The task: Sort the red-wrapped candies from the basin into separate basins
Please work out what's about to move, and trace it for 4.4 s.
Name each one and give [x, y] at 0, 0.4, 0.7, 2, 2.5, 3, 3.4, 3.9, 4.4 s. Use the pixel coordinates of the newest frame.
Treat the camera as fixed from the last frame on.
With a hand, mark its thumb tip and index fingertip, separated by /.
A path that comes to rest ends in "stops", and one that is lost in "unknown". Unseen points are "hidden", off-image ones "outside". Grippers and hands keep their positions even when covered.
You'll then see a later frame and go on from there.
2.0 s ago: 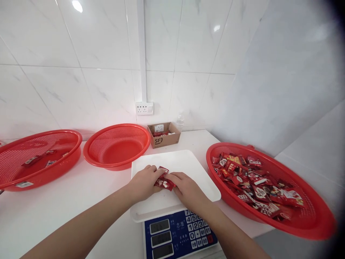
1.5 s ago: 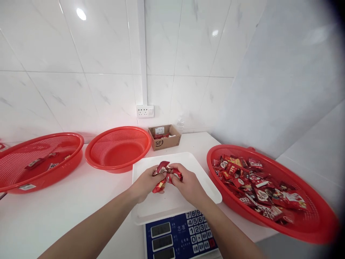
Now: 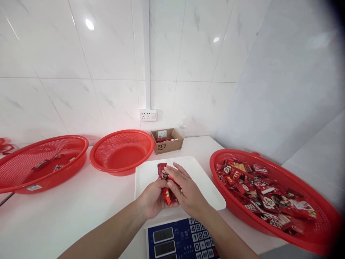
bunch of red-wrapped candies: [167, 184] [149, 157] [129, 150] hidden hidden hidden hidden hidden hidden
dark red candy with checkered ends: hidden hidden hidden hidden hidden hidden [210, 173] [166, 193] [166, 193]
small orange-red candy: hidden hidden hidden hidden hidden hidden [205, 164] [172, 173] [172, 173]
left hand: [171, 184]/[175, 183] [152, 159]/[154, 156] [131, 140]/[125, 141] [110, 155]/[106, 147] unknown
right hand: [169, 181]/[163, 167] [185, 181]/[182, 164] [188, 184]/[187, 166] [244, 188]/[237, 174] unknown

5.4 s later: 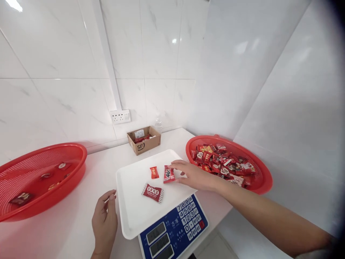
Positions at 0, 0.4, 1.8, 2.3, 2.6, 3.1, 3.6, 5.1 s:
red candy with black and white emblem: [169, 173] [155, 171] [156, 173] stops
right hand: [176, 179]/[167, 167] [150, 199]/[144, 179] [212, 181]/[203, 176] [210, 178]/[203, 178] [211, 180]/[205, 180] [205, 154]/[204, 158] [172, 175]/[166, 168] [153, 182]/[148, 165]

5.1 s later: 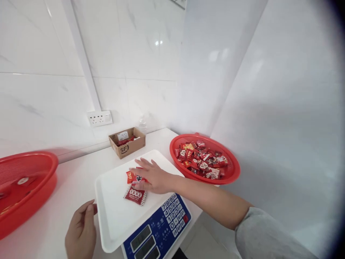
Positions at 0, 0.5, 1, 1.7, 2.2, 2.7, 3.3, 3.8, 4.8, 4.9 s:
orange-red candy with yellow lettering: hidden hidden hidden [152, 182] [149, 187] [144, 188] [140, 188] stops
right hand: [136, 185]/[132, 168] [183, 162]/[183, 160] [182, 154]/[182, 153] [155, 177]/[148, 176] [154, 185]/[150, 185] [150, 190]/[151, 190] [148, 193]/[147, 195] [145, 182]/[140, 181] [150, 168]/[146, 168] [146, 172]/[142, 168]

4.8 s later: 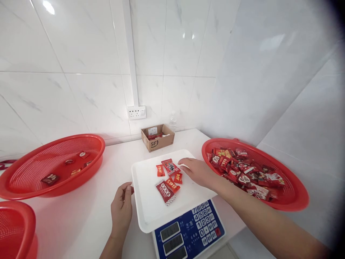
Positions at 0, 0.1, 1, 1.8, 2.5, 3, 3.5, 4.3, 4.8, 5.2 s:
dark red candy with checkered ends: [165, 191] [165, 191] [165, 191] [165, 191] [165, 191] [165, 191] [165, 191] [165, 191] [165, 191] [162, 183]
red candy with black and white emblem: [170, 167] [170, 167] [180, 160] [179, 174] [174, 171] [178, 173] stops
orange-red candy with yellow lettering: [177, 178] [177, 178] [177, 178] [177, 178] [186, 188] [192, 196] [191, 191] [189, 183] stops
orange-red candy with yellow lettering: [172, 185] [172, 185] [172, 185] [172, 185] [172, 185] [172, 185] [172, 192] [181, 194] [175, 204] [176, 203]
right hand: [181, 166]/[176, 165] [177, 169]/[172, 164] [188, 162]/[181, 160] [188, 175]/[180, 171] [173, 198]/[165, 183] [185, 193]/[183, 192] [170, 207]/[165, 194] [190, 185]/[184, 186] [169, 211]/[161, 204] [164, 212]/[160, 201]

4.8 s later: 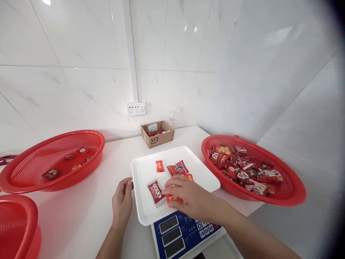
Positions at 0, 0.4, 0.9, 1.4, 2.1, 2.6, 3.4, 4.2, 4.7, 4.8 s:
dark red candy with checkered ends: [156, 192] [162, 178] [169, 177] stops
small orange-red candy: [160, 166] [160, 166] [160, 166] [160, 166] [160, 166] [160, 166] [161, 162] [162, 162] [167, 165] [167, 165]
orange-red candy with yellow lettering: [174, 199] [175, 198] [176, 197] [176, 185] [179, 185] stops
right hand: [168, 205]/[160, 198] [163, 206]/[159, 195] [179, 198]/[173, 172] [182, 186]/[172, 170] [187, 185]/[176, 173] [188, 177]/[177, 168] [164, 161]/[159, 165] [164, 165]/[159, 163] [170, 160]/[164, 163] [171, 160]/[164, 162]

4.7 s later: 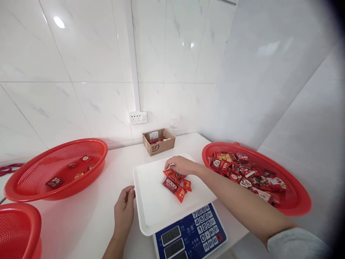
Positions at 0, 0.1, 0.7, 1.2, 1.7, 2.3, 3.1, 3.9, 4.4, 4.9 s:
orange-red candy with yellow lettering: [181, 194] [181, 194] [181, 194] [180, 187] [180, 187] [171, 186] hidden hidden hidden hidden
left hand: [133, 190]/[135, 188] [133, 190]/[135, 188] [133, 190]/[135, 188] [134, 189]/[136, 188] [134, 190]/[136, 188] [134, 190]/[136, 188] [134, 190]/[136, 187] [136, 190]/[137, 186] [141, 191]/[141, 189] [138, 191]/[139, 188]
right hand: [172, 168]/[165, 171] [172, 168]/[166, 169] [182, 185]/[172, 168] [183, 193]/[174, 171] [189, 185]/[179, 171] [168, 196]/[159, 179] [165, 186]/[157, 175] [161, 180]/[159, 171] [163, 185]/[158, 175] [168, 194]/[161, 178]

